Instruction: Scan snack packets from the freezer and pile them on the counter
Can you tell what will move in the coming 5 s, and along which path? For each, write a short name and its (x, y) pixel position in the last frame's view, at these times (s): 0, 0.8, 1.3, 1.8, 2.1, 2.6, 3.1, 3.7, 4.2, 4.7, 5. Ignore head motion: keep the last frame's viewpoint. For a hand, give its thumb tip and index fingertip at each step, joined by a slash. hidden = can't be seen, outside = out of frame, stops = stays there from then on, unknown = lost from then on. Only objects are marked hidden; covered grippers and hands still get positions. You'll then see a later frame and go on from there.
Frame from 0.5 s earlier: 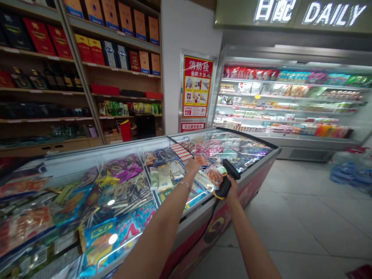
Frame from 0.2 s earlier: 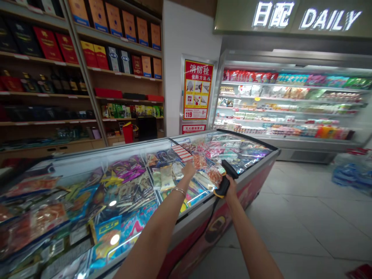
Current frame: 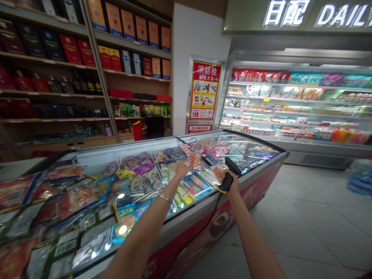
black and yellow barcode scanner: (228, 175) (173, 173) (171, 175) (171, 174) (171, 174) (131, 183) (121, 195) (133, 187) (221, 167) (232, 172) (222, 173)
orange snack packet with blue edges: (194, 159) (147, 164) (145, 164) (145, 164) (140, 164) outside outside stops
left hand: (191, 168)/(187, 162) (135, 173)/(138, 168) (133, 174)/(137, 169) (132, 173)/(135, 169) (126, 174)/(131, 169) outside (11, 228)/outside (23, 219)/outside (175, 171)/(172, 158) (213, 166)/(211, 160) (209, 168)/(209, 165)
right hand: (228, 171)/(226, 173) (173, 169)/(171, 171) (170, 171)/(167, 173) (170, 170)/(167, 173) (171, 171)/(168, 172) (132, 179)/(127, 180) (120, 189)/(118, 192) (134, 182)/(131, 184) (222, 164)/(217, 164) (232, 167)/(230, 170) (222, 168)/(220, 171)

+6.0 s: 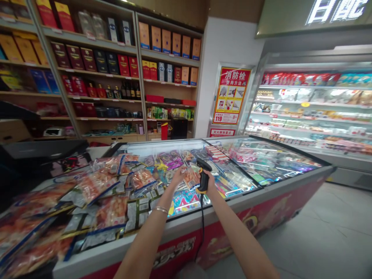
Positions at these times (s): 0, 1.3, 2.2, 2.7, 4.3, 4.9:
black and yellow barcode scanner: (203, 175) (204, 176) (190, 198) (173, 213) (159, 213) (160, 217)
orange snack packet with blue edges: (93, 186) (93, 186) (93, 186) (93, 186) (99, 191) (94, 212)
orange snack packet with blue edges: (191, 177) (176, 162) (104, 164) (135, 176) stops
left hand: (189, 171)/(187, 169) (170, 160)/(168, 156) (87, 162)/(78, 156) (85, 204)/(69, 191) (98, 196)/(79, 196) (92, 222)/(89, 218)
right hand: (204, 169)/(201, 175) (204, 183)/(208, 185) (186, 192)/(185, 191) (167, 204)/(168, 202) (153, 207)/(152, 207) (157, 211)/(155, 209)

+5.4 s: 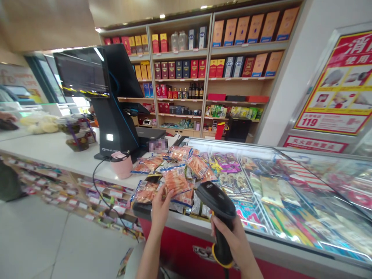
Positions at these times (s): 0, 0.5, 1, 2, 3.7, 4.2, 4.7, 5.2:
black and yellow barcode scanner: (220, 217) (226, 183) (232, 164) (234, 167) hidden hidden (231, 159) (222, 169)
orange snack packet with blue edges: (176, 181) (183, 157) (206, 146) (204, 148) (275, 188) (272, 187) stops
left hand: (171, 189)/(168, 184) (180, 164)/(177, 160) (200, 153)/(201, 148) (198, 154)/(197, 149) (268, 194)/(269, 185) (251, 164)/(254, 159) (188, 148)/(189, 144) (181, 152)/(172, 153)
right hand: (213, 215)/(212, 219) (218, 185)/(220, 193) (230, 160)/(229, 162) (231, 163)/(228, 165) unknown

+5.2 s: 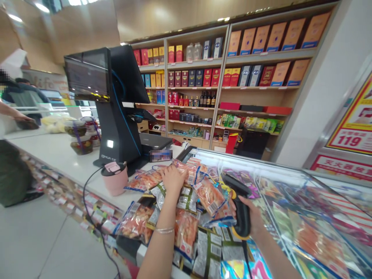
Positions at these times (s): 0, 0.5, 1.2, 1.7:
black and yellow barcode scanner: (240, 203) (238, 208) (236, 209) (234, 210)
orange snack packet with blue edges: (187, 170) (196, 173) (200, 171) (201, 172)
left hand: (186, 169)/(175, 168) (193, 171)/(183, 168) (199, 174)/(194, 158) (195, 167)/(196, 162)
right hand: (237, 196)/(235, 208) (233, 198)/(231, 203) (231, 200)/(231, 205) (229, 202)/(228, 203)

